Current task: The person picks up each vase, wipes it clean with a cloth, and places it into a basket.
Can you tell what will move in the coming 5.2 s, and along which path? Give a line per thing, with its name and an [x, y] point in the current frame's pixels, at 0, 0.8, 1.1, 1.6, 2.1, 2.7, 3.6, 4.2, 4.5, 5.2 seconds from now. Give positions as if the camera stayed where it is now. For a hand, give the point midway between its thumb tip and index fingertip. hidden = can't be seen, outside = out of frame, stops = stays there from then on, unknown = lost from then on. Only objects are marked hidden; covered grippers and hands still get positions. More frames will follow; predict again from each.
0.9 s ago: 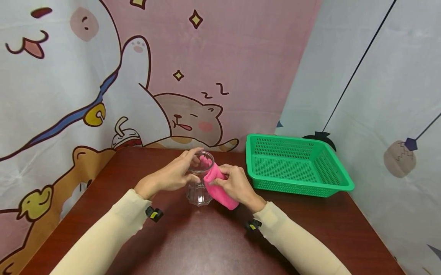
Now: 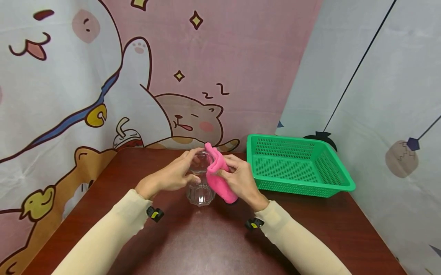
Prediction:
pink cloth: [220, 176] [219, 177] [219, 180] [220, 186] [225, 196] [225, 197] [225, 196] [221, 187] [221, 184] [222, 177]
right hand: [217, 167] [217, 168] [217, 172] [216, 182] [221, 193] [225, 198] [219, 190] [216, 178] [216, 172] [219, 164]

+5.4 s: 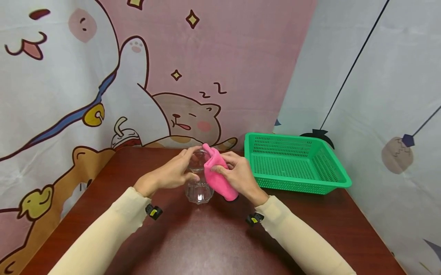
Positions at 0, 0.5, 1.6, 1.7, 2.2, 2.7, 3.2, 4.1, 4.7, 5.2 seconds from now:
pink cloth: [219, 174] [219, 176] [218, 183] [218, 184] [223, 193] [224, 196] [224, 196] [219, 181] [220, 170] [219, 170]
right hand: [216, 163] [215, 163] [212, 173] [213, 175] [217, 188] [224, 195] [223, 194] [213, 174] [218, 158] [217, 159]

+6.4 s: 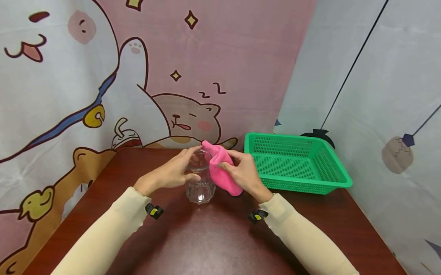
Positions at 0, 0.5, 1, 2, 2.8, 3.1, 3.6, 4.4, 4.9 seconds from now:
pink cloth: [223, 169] [225, 169] [228, 167] [231, 168] [223, 178] [220, 177] [219, 181] [215, 183] [213, 180]
right hand: [222, 158] [225, 157] [230, 157] [237, 159] [221, 166] [221, 161] [221, 159] [222, 157] [214, 156]

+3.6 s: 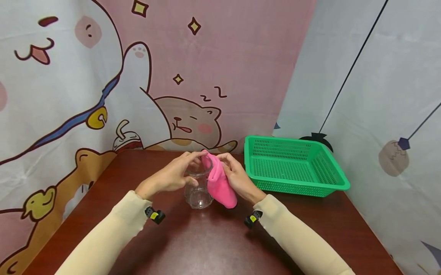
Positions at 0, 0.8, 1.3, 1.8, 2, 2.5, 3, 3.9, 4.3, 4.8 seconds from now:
right hand: [221, 161] [223, 158] [215, 157] [214, 171] [213, 177] [214, 182] [223, 173] [216, 176] [212, 178] [213, 179]

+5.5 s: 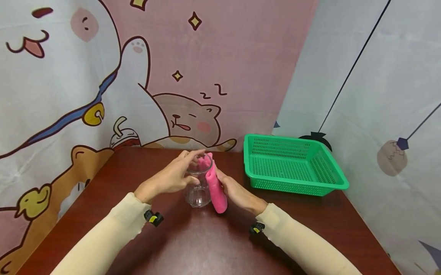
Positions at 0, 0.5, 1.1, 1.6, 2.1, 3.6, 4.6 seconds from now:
pink cloth: [216, 186] [216, 185] [216, 188] [218, 189] [215, 180] [214, 178] [221, 195]
right hand: [216, 167] [215, 171] [216, 178] [220, 179] [217, 171] [218, 168] [219, 185]

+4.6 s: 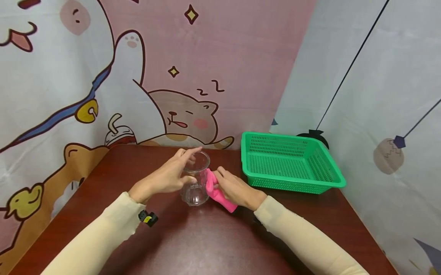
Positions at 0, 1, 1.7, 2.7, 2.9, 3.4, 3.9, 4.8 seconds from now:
pink cloth: [218, 193] [220, 196] [215, 180] [214, 176] [214, 177] [216, 183] [219, 190] [223, 197]
right hand: [216, 184] [217, 189] [214, 170] [215, 163] [215, 164] [214, 171] [215, 181] [218, 190]

